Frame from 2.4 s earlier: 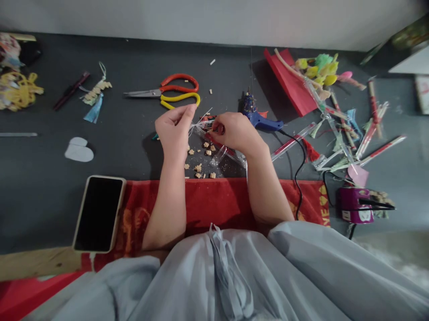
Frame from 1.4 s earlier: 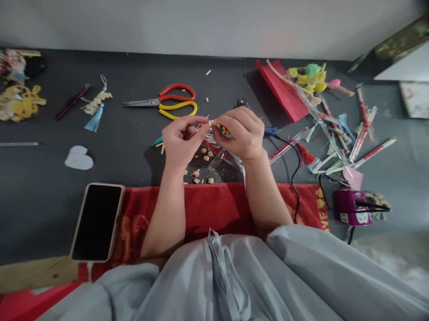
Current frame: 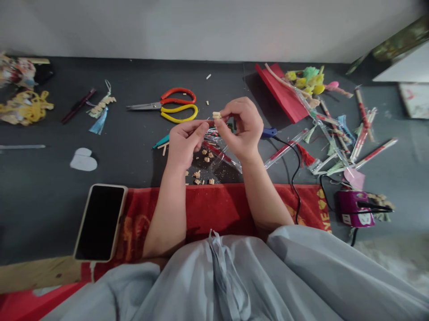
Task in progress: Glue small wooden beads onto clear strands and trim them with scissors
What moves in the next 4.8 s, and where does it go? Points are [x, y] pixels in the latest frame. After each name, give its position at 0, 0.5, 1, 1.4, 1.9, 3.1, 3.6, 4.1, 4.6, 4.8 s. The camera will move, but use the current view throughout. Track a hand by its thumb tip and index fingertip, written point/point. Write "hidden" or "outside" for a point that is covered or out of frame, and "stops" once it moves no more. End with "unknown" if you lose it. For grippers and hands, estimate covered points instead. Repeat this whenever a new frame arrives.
small wooden bead cluster: [217, 115] [210, 121] [211, 125] [211, 126] [211, 126] [212, 127] [211, 124] [211, 125] [202, 119] [197, 117]
left hand: [211, 124]/[212, 124] [210, 122]/[209, 127] [213, 126]/[210, 126] [213, 128]/[208, 129] [212, 126]/[207, 129] [213, 126]/[206, 128] [212, 127]/[207, 123] [212, 127]/[209, 123] [203, 119]/[199, 119] [199, 116]/[193, 117]
right hand: [218, 121]/[216, 117] [209, 124]/[208, 122] [210, 125]/[208, 121] [208, 128]/[207, 122] [211, 127]/[210, 125] [213, 125]/[212, 126] [213, 125]/[212, 122] [210, 125]/[212, 126] [213, 124]/[214, 127] [216, 143]/[218, 144]

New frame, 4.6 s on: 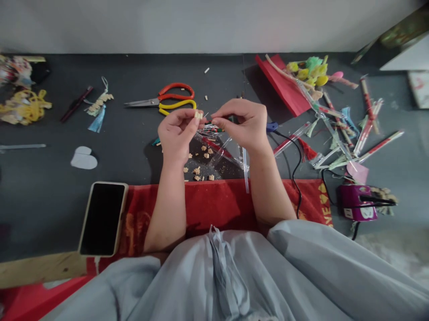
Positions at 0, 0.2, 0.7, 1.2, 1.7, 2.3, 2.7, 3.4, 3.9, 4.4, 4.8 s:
small wooden bead cluster: [199, 114] [195, 113] [196, 113] [194, 113] [183, 107] [167, 104] [158, 102] [163, 104] [197, 115] [204, 118] [206, 119]
left hand: [201, 114]/[196, 114] [196, 111]/[191, 112] [198, 111]/[191, 112] [198, 109]/[191, 112] [181, 103]/[177, 106] [163, 101]/[161, 104] [154, 100]/[155, 102] [156, 98]/[159, 104] [201, 113]/[193, 115] [206, 117]/[201, 117] [206, 117]/[203, 118]
right hand: [211, 119]/[212, 122] [215, 139]/[216, 140] [214, 153]/[210, 157] [214, 151]/[210, 148] [217, 130]/[215, 130] [223, 136]/[219, 138] [201, 141]/[198, 144] [188, 142]/[186, 141] [211, 126]/[204, 115] [214, 121]/[210, 116] [214, 120]/[211, 119]

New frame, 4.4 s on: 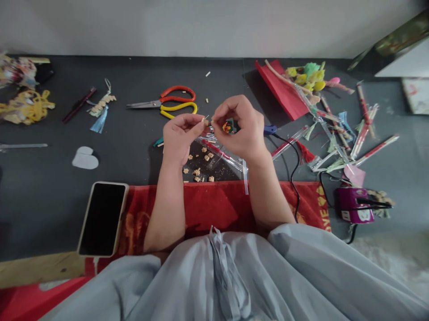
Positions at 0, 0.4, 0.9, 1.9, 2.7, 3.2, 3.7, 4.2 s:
left hand: [207, 119]/[202, 119] [208, 119]/[204, 120] [206, 124]/[205, 119] [210, 125]/[208, 119] [213, 127]/[210, 121] [211, 125]/[210, 120] [213, 129]/[212, 124] [208, 122]/[207, 118]
right hand: [215, 124]/[211, 118] [215, 122]/[212, 121] [214, 123]/[218, 120] [212, 125]/[224, 120] [213, 123]/[224, 118] [212, 122]/[209, 121] stops

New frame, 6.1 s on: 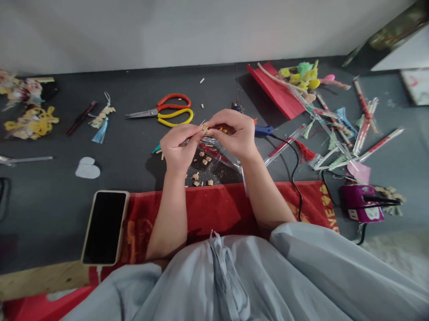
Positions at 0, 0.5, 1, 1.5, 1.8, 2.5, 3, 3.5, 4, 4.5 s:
small wooden bead cluster: [204, 128] [205, 125] [203, 127] [203, 125] [203, 122] [204, 125] [201, 124] [198, 123] [195, 124] [191, 123]
left hand: [206, 132]/[207, 130] [206, 129]/[204, 125] [207, 130]/[203, 131] [204, 127]/[203, 128] [201, 126]/[201, 123] [203, 127]/[202, 123] [204, 129]/[203, 122] [197, 122]/[199, 121] [193, 119]/[198, 123] [187, 116]/[193, 121]
right hand: [205, 131]/[204, 129] [205, 131]/[203, 125] [202, 132]/[204, 127] [202, 128]/[202, 124] [204, 123]/[199, 119] [204, 127]/[201, 122] [204, 127]/[201, 124] [208, 122]/[203, 119] [204, 126]/[194, 127] [198, 138]/[195, 130]

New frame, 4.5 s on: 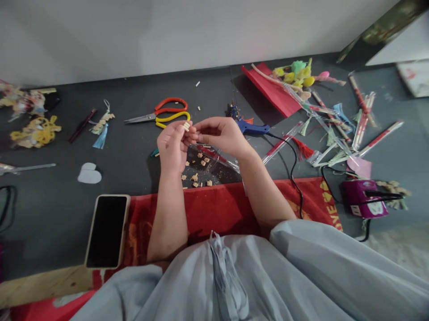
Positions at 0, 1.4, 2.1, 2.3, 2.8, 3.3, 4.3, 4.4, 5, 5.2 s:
small wooden bead cluster: [187, 126] [198, 130] hidden hidden hidden hidden hidden hidden [186, 122] [187, 124]
blue hot glue gun: [243, 126] [243, 126] [243, 126] [243, 126] [243, 126] [243, 126] [248, 98] [244, 99] [234, 111] [231, 113]
left hand: [183, 119]/[189, 124] [201, 133]/[198, 129] [192, 127]/[189, 133] [186, 123]/[186, 130] [194, 126]/[192, 132] [198, 127]/[196, 133] [191, 122]/[192, 126] [189, 121]/[191, 125] [181, 120]/[189, 123] [182, 120]/[190, 122]
right hand: [194, 140]/[191, 132] [210, 126]/[205, 123] [235, 110]/[238, 106] [234, 113]/[240, 109] [219, 138]/[218, 135] [242, 129]/[238, 124] [245, 122]/[238, 117] [238, 127]/[235, 118] [232, 122]/[231, 136] [230, 123]/[231, 138]

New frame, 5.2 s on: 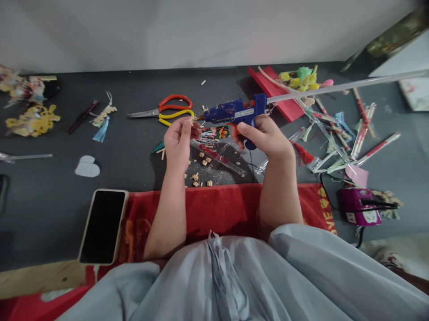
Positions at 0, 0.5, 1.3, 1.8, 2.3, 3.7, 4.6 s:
small wooden bead cluster: [192, 121] [193, 122] [195, 120] [195, 121] [194, 120] [194, 121] [201, 123]
blue hot glue gun: [239, 113] [241, 113] [241, 112] [242, 112] [244, 112] [258, 131] [258, 131]
left hand: [187, 117]/[195, 120] [189, 118]/[196, 122] [189, 119]/[195, 120] [191, 120]/[196, 122] [192, 119]/[196, 120] [192, 120]/[196, 121] [200, 126]/[204, 123]
right hand: [237, 124]/[235, 139] [237, 124]/[238, 139] [238, 125]/[241, 141] [238, 125]/[241, 141] [242, 125]/[244, 141] [221, 139]/[218, 140] [208, 122]/[210, 126]

